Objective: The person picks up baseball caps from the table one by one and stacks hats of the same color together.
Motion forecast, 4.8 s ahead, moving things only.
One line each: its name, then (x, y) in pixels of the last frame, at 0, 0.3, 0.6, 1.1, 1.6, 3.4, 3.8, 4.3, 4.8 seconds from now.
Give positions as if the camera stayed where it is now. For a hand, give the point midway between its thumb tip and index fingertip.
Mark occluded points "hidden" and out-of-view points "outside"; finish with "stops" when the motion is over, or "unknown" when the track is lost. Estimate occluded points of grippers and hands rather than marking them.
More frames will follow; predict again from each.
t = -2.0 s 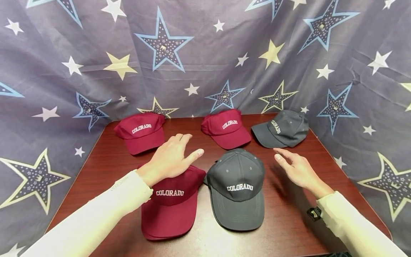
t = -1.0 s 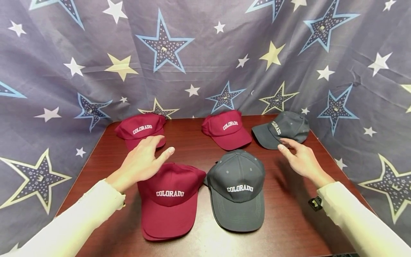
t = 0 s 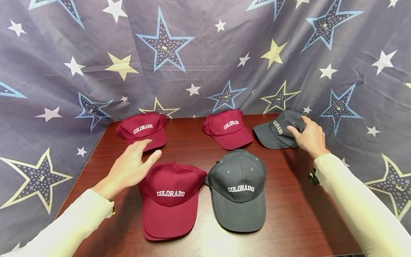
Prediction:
gray Colorado baseball cap: (283, 130) (281, 130) (282, 130) (281, 131) (281, 132) (267, 135) (257, 145) (244, 160) (239, 178)
right hand: (289, 121) (291, 121) (289, 120) (286, 128) (286, 129) (281, 124) (269, 130) (256, 144) (246, 164)

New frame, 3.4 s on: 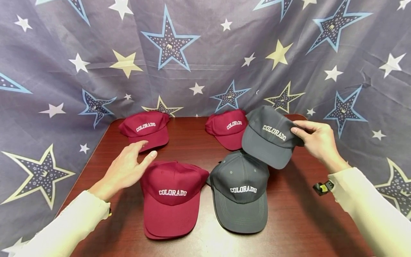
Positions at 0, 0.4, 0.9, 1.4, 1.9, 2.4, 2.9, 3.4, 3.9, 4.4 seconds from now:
gray Colorado baseball cap: (271, 136) (261, 146) (248, 161) (242, 179) (240, 185) stops
right hand: (285, 125) (274, 131) (260, 145) (250, 165) (248, 176) (250, 173) (259, 161) (266, 156) (270, 155) (271, 155)

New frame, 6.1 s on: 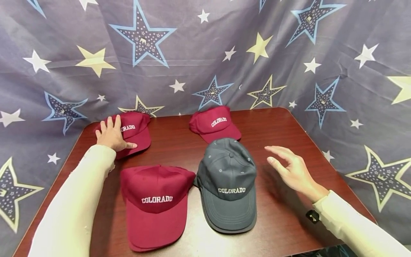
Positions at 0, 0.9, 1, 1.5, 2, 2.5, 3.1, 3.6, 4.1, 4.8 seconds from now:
maroon Colorado baseball cap: (130, 131) (134, 146) (133, 146) (135, 140) (138, 130) (139, 122) (145, 139) (150, 165) (155, 185) (158, 205)
left hand: (124, 130) (124, 132) (124, 131) (123, 125) (124, 113) (122, 102) (132, 115) (140, 138) (148, 158) (152, 176)

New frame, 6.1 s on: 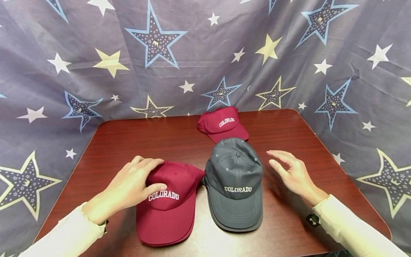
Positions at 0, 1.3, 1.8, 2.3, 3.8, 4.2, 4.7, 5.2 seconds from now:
maroon Colorado baseball cap: (223, 125) (223, 125) (223, 125) (223, 125) (222, 126) (225, 128) (227, 124) (227, 111)
left hand: (161, 173) (163, 154) (153, 157) (143, 160) (135, 162) unknown
right hand: (263, 157) (257, 144) (247, 128) (237, 121) (217, 118) (220, 119) (223, 110) (225, 94)

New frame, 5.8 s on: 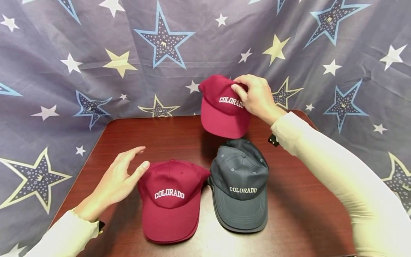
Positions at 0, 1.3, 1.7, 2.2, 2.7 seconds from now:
maroon Colorado baseball cap: (225, 107) (185, 156) (176, 166) (170, 179) (171, 194)
left hand: (143, 156) (135, 157) (128, 157) (124, 157) (124, 156)
right hand: (227, 85) (179, 129) (169, 140) (161, 152) (163, 173)

